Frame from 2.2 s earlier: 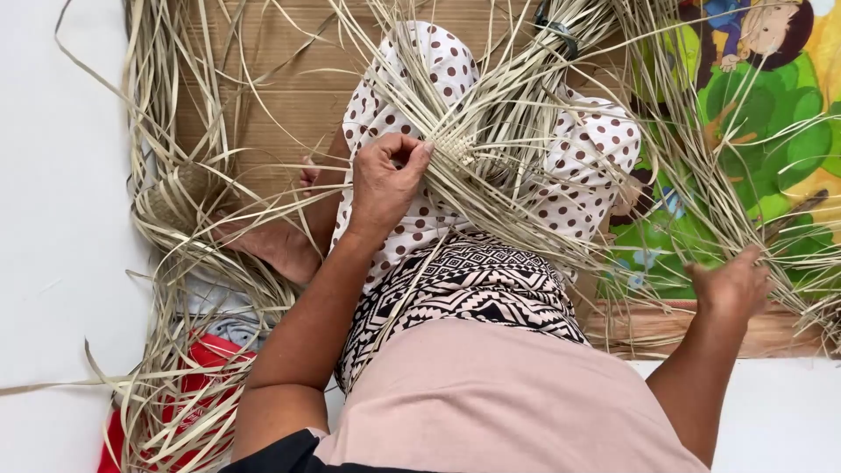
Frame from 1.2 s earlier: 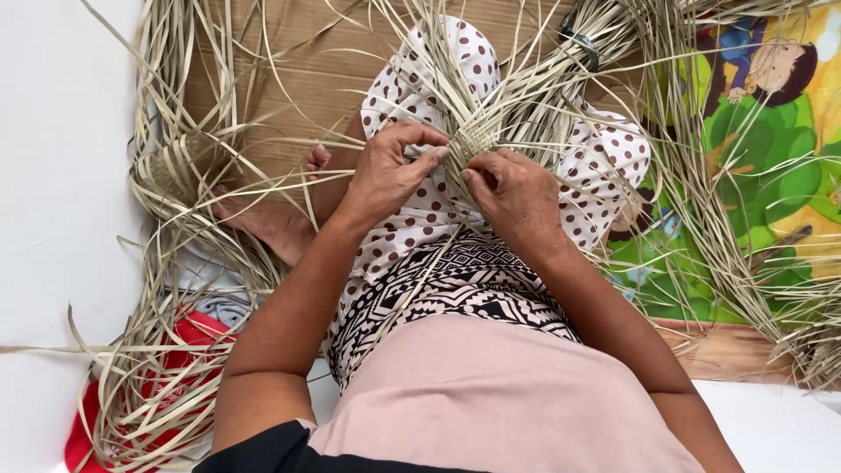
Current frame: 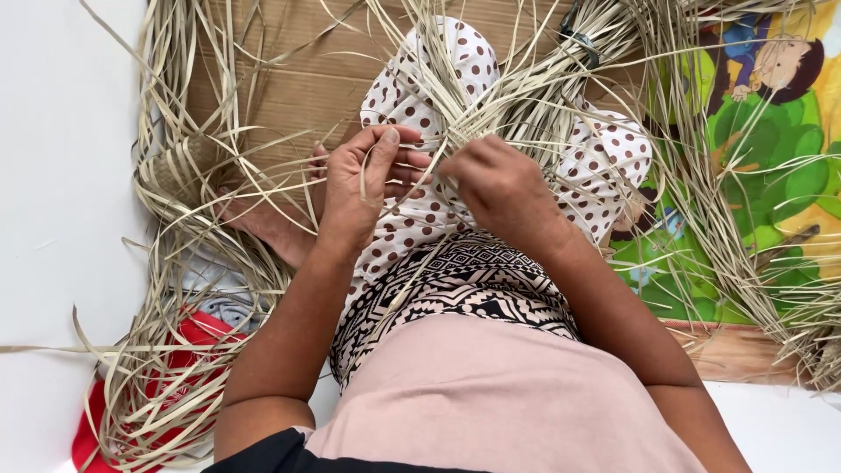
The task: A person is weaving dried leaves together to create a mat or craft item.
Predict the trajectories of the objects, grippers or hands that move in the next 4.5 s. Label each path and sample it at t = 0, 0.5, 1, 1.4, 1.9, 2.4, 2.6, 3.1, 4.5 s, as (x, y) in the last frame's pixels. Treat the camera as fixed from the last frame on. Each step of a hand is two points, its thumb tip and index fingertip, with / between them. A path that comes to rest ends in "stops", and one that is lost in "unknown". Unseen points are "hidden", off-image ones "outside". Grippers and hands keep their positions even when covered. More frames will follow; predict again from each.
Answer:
left hand: (389, 131)/(410, 136) (398, 196)/(399, 213) (321, 149)/(332, 174) (315, 120)/(321, 114) (389, 177)/(406, 156) (420, 219)/(442, 169) (430, 187)/(427, 181) (269, 114)/(247, 90) (409, 197)/(426, 181)
right hand: (458, 166)/(444, 171) (416, 180)/(398, 147) (442, 181)/(433, 177) (470, 197)/(471, 193) (448, 198)/(441, 183) (444, 200)/(440, 194) (452, 197)/(447, 198) (454, 211)/(450, 214) (473, 176)/(479, 165)

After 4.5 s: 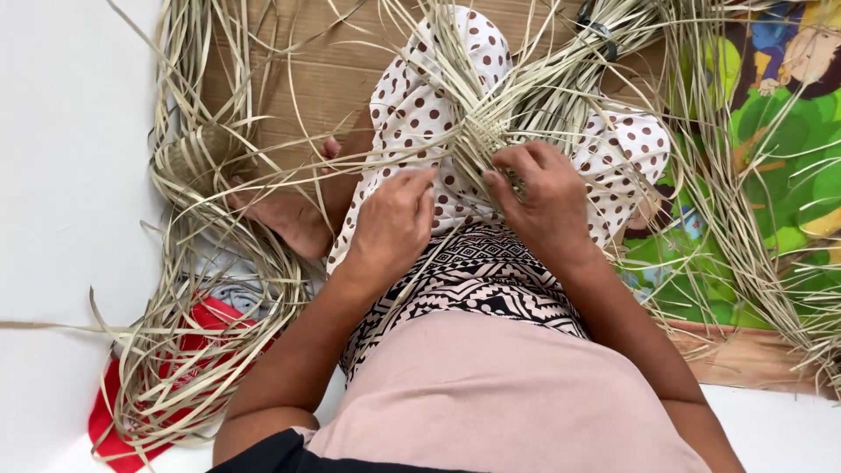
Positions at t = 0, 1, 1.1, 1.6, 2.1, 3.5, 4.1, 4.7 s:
left hand: (423, 192)/(441, 175) (453, 148)/(457, 141) (453, 149)/(458, 142) (458, 125)/(455, 113) (400, 159)/(400, 151) (422, 177)/(431, 168) (452, 147)/(464, 140) (460, 138)/(460, 138)
right hand: (489, 170)/(495, 160) (482, 162)/(485, 166) (489, 159)/(492, 161) outside/(172, 4) (477, 153)/(483, 162) (692, 201)/(699, 185) (481, 163)/(487, 162) (500, 162)/(491, 142)

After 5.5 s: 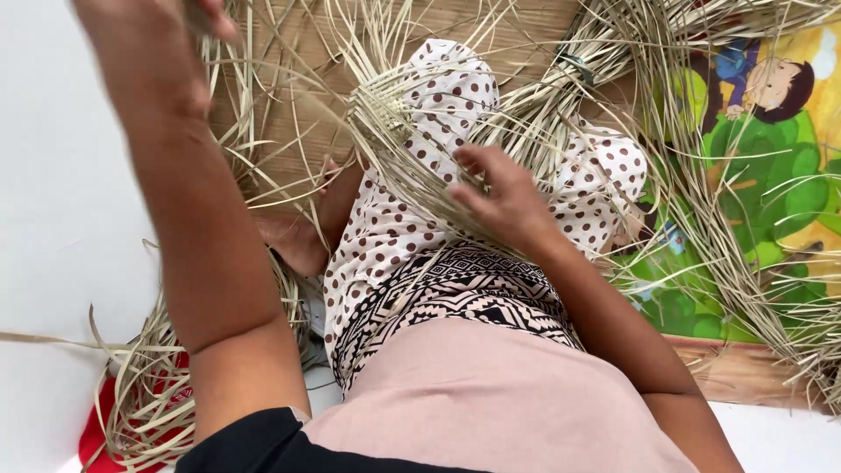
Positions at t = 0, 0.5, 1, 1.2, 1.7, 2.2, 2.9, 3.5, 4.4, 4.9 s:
partly woven dried-leaf piece with long loose ends: (381, 105) (430, 131) (437, 128) (443, 123) (441, 127) (430, 125) (430, 113) (430, 100) (426, 132) (414, 128)
right hand: (456, 188)/(457, 155) (506, 203)/(496, 205) (511, 207)/(507, 208) (512, 199)/(505, 209) (510, 201)/(504, 204) (508, 204)/(504, 196) (389, 137)/(393, 136) (410, 127)/(408, 117) (716, 259)/(748, 255) (425, 146)/(413, 142)

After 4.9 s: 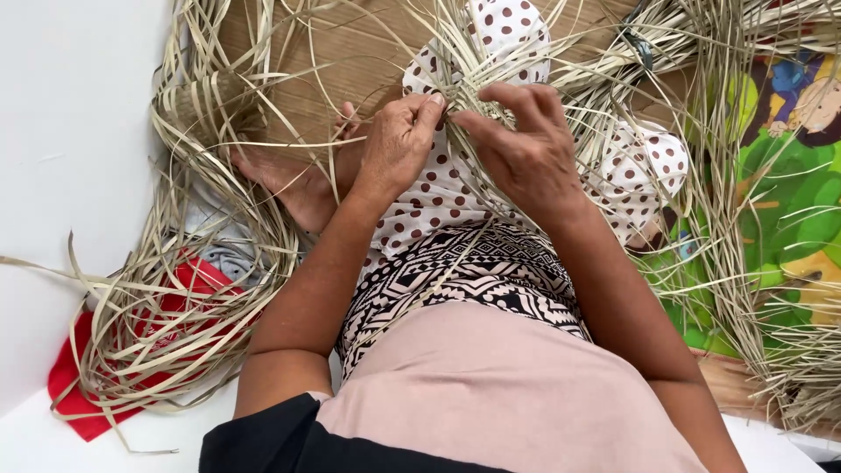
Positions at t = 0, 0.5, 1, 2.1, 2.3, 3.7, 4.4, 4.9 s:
partly woven dried-leaf piece with long loose ends: (469, 102) (468, 100) (472, 102) (475, 94) (470, 97) (471, 97) (465, 103) (482, 77)
left hand: (436, 99)/(440, 126) (429, 129)/(437, 125) (424, 126)/(428, 111) (408, 107)/(415, 113) (417, 140)/(423, 117) (365, 99)/(389, 48) (414, 172)/(423, 159) (445, 107)/(454, 97)
right hand: (478, 126)/(466, 119) (462, 133)/(461, 132) (463, 143)/(471, 149) (474, 144)/(465, 138) (467, 142)/(460, 136) (478, 194)/(473, 190) (670, 208)/(673, 201) (477, 137)/(492, 135)

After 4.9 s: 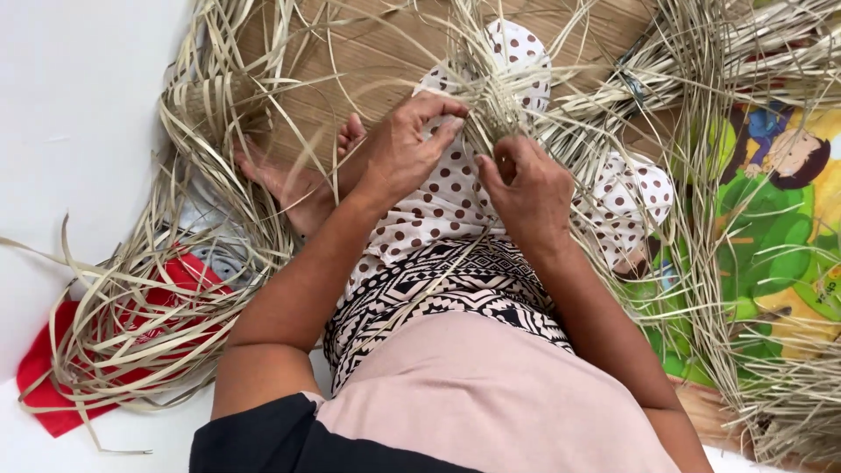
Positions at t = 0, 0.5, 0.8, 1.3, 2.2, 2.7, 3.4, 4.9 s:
partly woven dried-leaf piece with long loose ends: (493, 102) (517, 89) (508, 100) (490, 112) (477, 114) (492, 113) (522, 98) (530, 100)
left hand: (456, 127)/(466, 119) (485, 119)/(482, 102) (471, 103)/(474, 126) (427, 138)/(431, 142) (348, 136)/(361, 129) (458, 176)/(474, 157) (486, 130)/(493, 123) (504, 120)/(519, 107)
right hand: (483, 157)/(498, 157) (525, 126)/(515, 111) (613, 93)/(589, 61) (464, 154)/(456, 149) (599, 215)/(594, 213) (670, 206)/(668, 196) (516, 131)/(520, 133) (531, 129)/(531, 128)

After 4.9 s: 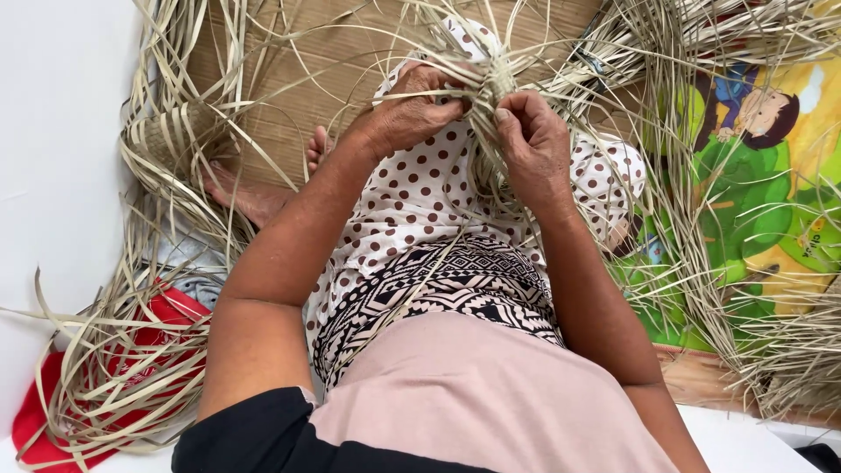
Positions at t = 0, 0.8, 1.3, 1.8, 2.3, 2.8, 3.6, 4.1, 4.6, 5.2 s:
partly woven dried-leaf piece with long loose ends: (493, 85) (497, 79) (509, 83) (524, 89) (520, 92) (465, 101) (473, 83) (482, 90) stops
left hand: (469, 108)/(483, 93) (294, 169)/(300, 166) (398, 250)/(413, 237) (476, 162)/(478, 159) (513, 172)/(524, 160) (247, 115)/(252, 108) (466, 62)/(459, 72) (476, 79)/(468, 97) (469, 90)/(474, 89) (475, 84)/(480, 86)

